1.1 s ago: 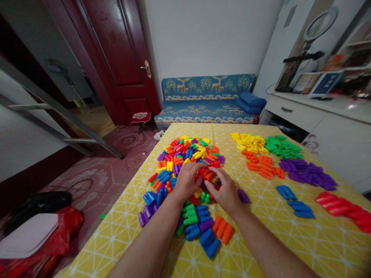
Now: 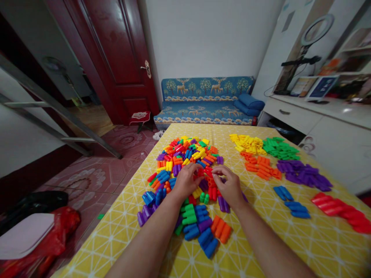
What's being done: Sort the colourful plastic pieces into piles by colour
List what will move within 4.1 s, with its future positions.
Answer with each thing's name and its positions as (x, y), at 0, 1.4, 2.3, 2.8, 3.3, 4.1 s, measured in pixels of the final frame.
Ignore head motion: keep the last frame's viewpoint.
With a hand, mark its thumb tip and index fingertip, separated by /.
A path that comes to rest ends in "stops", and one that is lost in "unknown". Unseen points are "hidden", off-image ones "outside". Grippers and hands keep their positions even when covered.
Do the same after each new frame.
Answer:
long red plastic piece: (210, 175) (230, 164) (354, 221) (356, 234) stops
red plastic piece: (201, 173) (205, 171) (204, 172) (203, 171) (209, 177) (213, 177)
left hand: (203, 176)/(203, 169) (206, 176)/(207, 168) (204, 176)/(204, 167) (205, 175)/(204, 167) (206, 175)/(207, 177) (208, 180)/(211, 173)
right hand: (215, 174)/(213, 173) (228, 168)/(232, 160) (351, 222)/(351, 215) (280, 197)/(275, 192) (209, 180)/(207, 176) (214, 181)/(213, 175)

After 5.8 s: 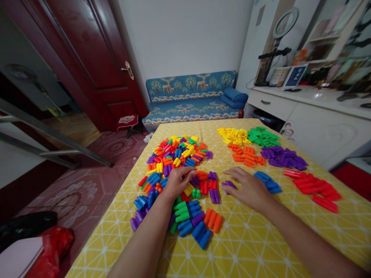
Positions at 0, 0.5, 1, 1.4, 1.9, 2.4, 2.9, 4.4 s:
bunch of purple plastic pieces: (228, 185) (205, 174) (204, 176) (239, 154) (281, 149) hidden hidden hidden
orange three-tube plastic piece: (213, 221) (213, 221) (213, 221) (213, 221) (213, 221) (207, 223) (215, 210) (220, 214)
blue three-tube plastic piece: (202, 235) (202, 235) (202, 235) (202, 235) (202, 235) (198, 234) (193, 217) (193, 217)
left hand: (195, 172)/(197, 171) (200, 179)/(203, 169) (200, 180)/(202, 171) (198, 178)/(201, 170) (197, 178)/(201, 172) (193, 171)/(198, 167) (184, 165)/(189, 163) (164, 180)/(166, 174)
right hand: (227, 185)/(226, 174) (209, 180)/(202, 163) (207, 180)/(201, 171) (238, 159)/(241, 151) (275, 148)/(280, 143) (202, 248)/(193, 190) (195, 187)/(201, 166) (197, 184)/(201, 167)

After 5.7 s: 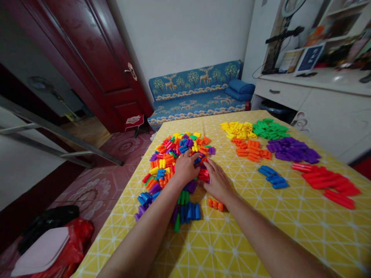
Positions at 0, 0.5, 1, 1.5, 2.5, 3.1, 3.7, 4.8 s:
blue plastic piece: hidden hidden hidden (196, 177) (203, 176) (204, 187) (239, 168) (252, 167)
blue plastic piece: (197, 161) (191, 162) (188, 157) (186, 159) (188, 162) (191, 171) (191, 172) (221, 165)
left hand: (198, 167)/(200, 154) (190, 167)/(195, 160) (184, 161)/(185, 155) (182, 165)/(187, 162) (192, 164)/(192, 156) (193, 167)/(196, 164) (193, 167)/(196, 165) (199, 172)/(199, 170)
right hand: (201, 180)/(203, 162) (203, 179)/(203, 162) (206, 169)/(206, 166) (206, 180)/(202, 175) (202, 181)/(203, 173) (204, 191)/(204, 186) (237, 169)/(237, 167) (222, 166)/(221, 161)

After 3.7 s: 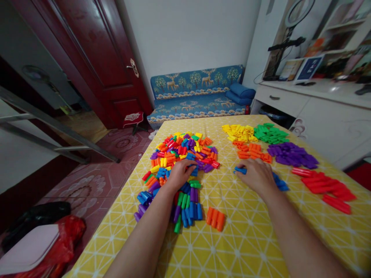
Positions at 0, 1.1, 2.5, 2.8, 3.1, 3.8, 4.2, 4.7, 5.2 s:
blue plastic piece: (241, 170) (255, 169) stops
blue plastic piece: (194, 171) (224, 166) (249, 172) stops
left hand: (195, 167)/(198, 165) (202, 172)/(201, 170) (191, 170)/(196, 165) (192, 170)/(200, 164) (193, 171)/(200, 165) (192, 171)/(200, 167) stops
right hand: (238, 171)/(239, 169) (224, 167)/(223, 162) (209, 176)/(203, 170) (206, 178)/(200, 168) (205, 180)/(199, 170) (212, 170)/(209, 167) (211, 171)/(208, 168) stops

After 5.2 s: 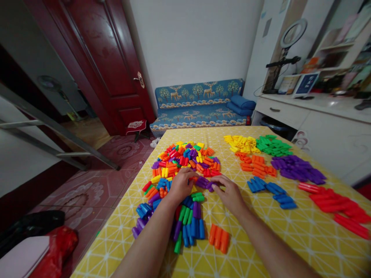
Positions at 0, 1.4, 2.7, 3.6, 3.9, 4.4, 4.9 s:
left hand: (191, 181)/(200, 177) (194, 181)/(200, 178) (200, 188)/(203, 177) (199, 186)/(202, 174) stops
right hand: (215, 185)/(210, 182) (224, 184)/(221, 171) (212, 190)/(206, 178) (213, 186)/(207, 172) (214, 186)/(207, 172) (214, 182)/(216, 184) (217, 180)/(222, 184)

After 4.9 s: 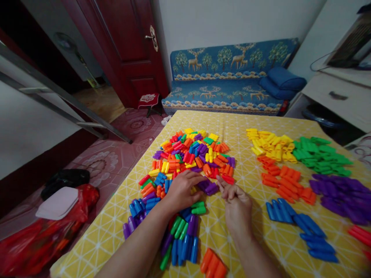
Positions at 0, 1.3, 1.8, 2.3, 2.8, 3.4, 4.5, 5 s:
purple plastic piece: (208, 187) (205, 188) (205, 191) (206, 190) (205, 192) (205, 196) stops
small orange plastic piece: hidden (215, 181) (213, 181) (226, 179) (278, 180) hidden hidden hidden
small red plastic piece: (228, 179) (222, 187) (224, 189) (223, 196) (223, 196) (219, 192) stops
left hand: (202, 193)/(209, 180) (200, 194)/(208, 179) (200, 192)/(208, 180) (200, 192)/(208, 181) (201, 193)/(208, 182) (202, 184)/(205, 176) (192, 169)/(205, 159) (187, 183)/(197, 168)
right hand: (225, 194)/(231, 201) (216, 184)/(215, 177) (213, 186)/(216, 176) (228, 183)/(232, 175) (267, 177)/(270, 171) (215, 188)/(211, 180) (214, 186)/(210, 185) (212, 188)/(209, 181)

